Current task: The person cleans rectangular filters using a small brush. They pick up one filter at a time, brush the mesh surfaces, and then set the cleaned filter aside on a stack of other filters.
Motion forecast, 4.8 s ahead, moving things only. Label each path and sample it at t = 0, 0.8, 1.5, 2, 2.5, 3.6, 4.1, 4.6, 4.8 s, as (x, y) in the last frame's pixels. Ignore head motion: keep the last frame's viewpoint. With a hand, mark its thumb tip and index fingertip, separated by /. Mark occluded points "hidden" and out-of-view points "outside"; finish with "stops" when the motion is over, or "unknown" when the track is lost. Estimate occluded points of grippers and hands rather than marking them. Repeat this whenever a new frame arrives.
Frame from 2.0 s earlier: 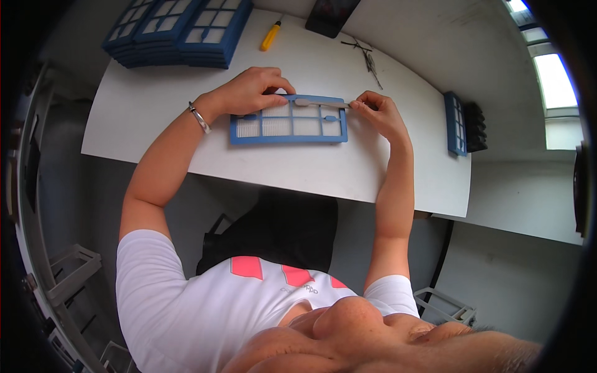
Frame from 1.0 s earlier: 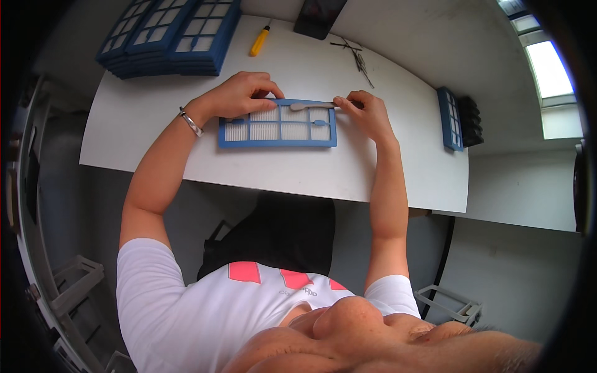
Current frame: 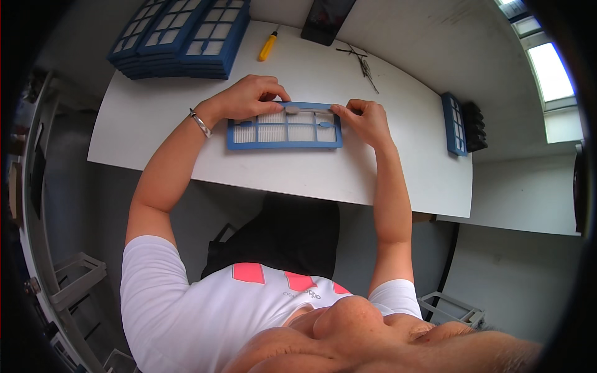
small gray brush: (315, 110) (315, 111) (319, 111) (325, 109) (328, 118) (339, 107) (345, 109) (338, 111) (336, 117)
right hand: (330, 108)/(344, 119) (331, 110)/(346, 121) (335, 108)/(349, 118) (340, 106)/(354, 117) (343, 114)/(356, 123) (352, 105)/(362, 116) (357, 107)/(368, 117) (350, 108)/(360, 119) (348, 113)/(361, 125)

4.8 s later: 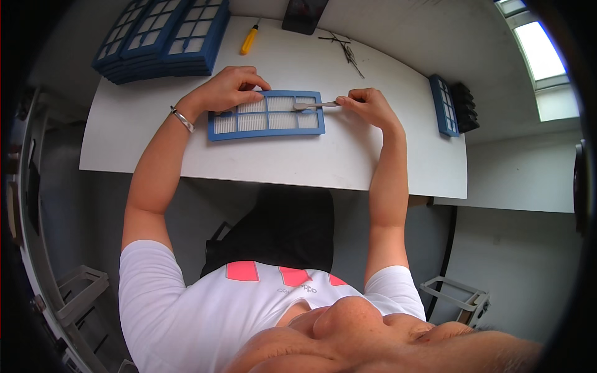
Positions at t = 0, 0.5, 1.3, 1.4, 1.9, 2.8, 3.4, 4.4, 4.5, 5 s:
small gray brush: (323, 104) (327, 104) (332, 105) (330, 102) (335, 97) (327, 95) (324, 106) (310, 109) stops
right hand: (335, 100)/(349, 111) (339, 98)/(354, 111) (344, 101)/(357, 111) (343, 97)/(355, 106) (346, 96)/(357, 105) (341, 93)/(352, 102) (334, 100)/(344, 108) (324, 103)/(334, 109) (323, 101)/(333, 108) (322, 109)/(335, 115)

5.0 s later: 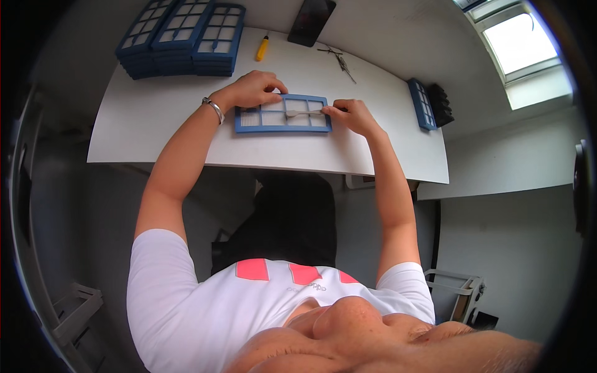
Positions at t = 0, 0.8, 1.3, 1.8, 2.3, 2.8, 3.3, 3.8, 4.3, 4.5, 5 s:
small gray brush: (312, 113) (298, 111) (286, 114) (292, 108) (287, 112) (294, 104) (289, 114) (295, 119) (292, 112) stops
right hand: (323, 109)/(333, 115) (310, 107)/(321, 111) (294, 104)/(308, 99) (303, 104)/(312, 100) (306, 110)/(306, 105) (308, 100)/(316, 102) (299, 111)/(309, 108) (304, 114)/(315, 109) (303, 107)/(315, 104) stops

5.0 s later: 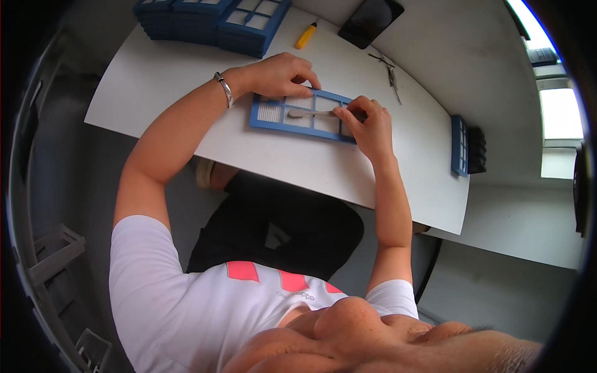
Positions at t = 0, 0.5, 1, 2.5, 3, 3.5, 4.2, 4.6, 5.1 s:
small gray brush: (319, 113) (320, 112) (324, 115) (332, 115) (334, 114) (329, 120) (308, 119) (305, 121) (299, 110)
right hand: (334, 112)/(348, 114) (335, 112)/(350, 112) (340, 114)/(354, 115) (344, 115)/(358, 119) (348, 117)/(361, 121) (344, 117)/(359, 119) (329, 120)/(332, 107) (324, 124)/(326, 117) (320, 115)/(325, 112)

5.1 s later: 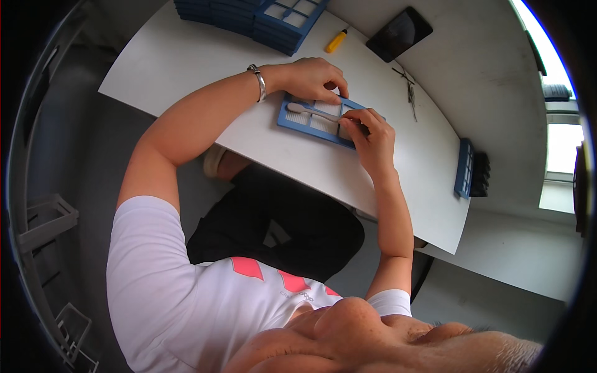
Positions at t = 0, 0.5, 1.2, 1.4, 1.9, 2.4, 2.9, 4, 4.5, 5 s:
blue-framed rectangular filter: (332, 121) (332, 121) (332, 121) (332, 122) (331, 122) (331, 122) (330, 125) (326, 126) (320, 122) (308, 118)
small gray brush: (322, 114) (319, 114) (322, 114) (318, 120) (318, 115) (322, 113) (330, 119) (345, 121) (351, 133) (353, 133)
left hand: (337, 104)/(340, 98) (336, 105)/(340, 99) (337, 105)/(340, 98) (336, 105)/(339, 99) (336, 106)/(339, 100) (336, 106)/(339, 99) (336, 106)/(339, 100) (333, 108)/(334, 104) (325, 106)/(327, 99) (328, 110)/(329, 98)
right hand: (342, 122)/(347, 119) (342, 125)/(338, 112) (343, 129)/(335, 118) (339, 135)/(330, 126) (341, 128)/(332, 119) (348, 125)/(341, 116) (355, 129)/(348, 120) (368, 131)/(363, 122) (369, 130)/(374, 127) (366, 132)/(377, 135)

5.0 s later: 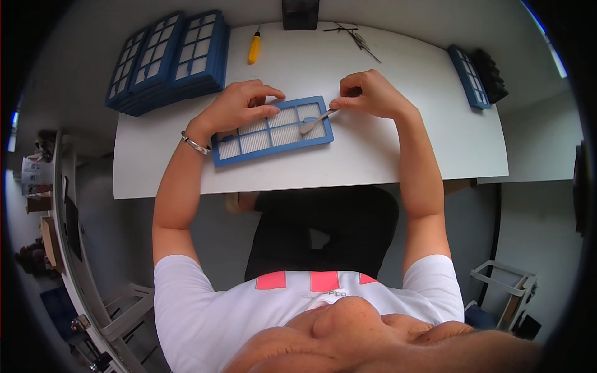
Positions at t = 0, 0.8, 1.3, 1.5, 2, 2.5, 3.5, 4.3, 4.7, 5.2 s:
small gray brush: (323, 116) (321, 95) (320, 101) (326, 96) (325, 102) (321, 109) (319, 109) (326, 108) (329, 109) (333, 116)
left hand: (280, 113)/(279, 100) (269, 101)/(272, 91) (270, 104)/(275, 94) (269, 104)/(274, 94) (270, 107)/(276, 97) (273, 111)/(278, 100) stops
right hand: (332, 108)/(348, 103) (330, 91)/(346, 89) (329, 95)/(343, 88) (335, 90)/(349, 85) (329, 98)/(345, 89) (325, 103)/(340, 93) (323, 103)/(338, 95) (328, 102)/(343, 93) (331, 103)/(346, 92) (334, 107)/(349, 96)

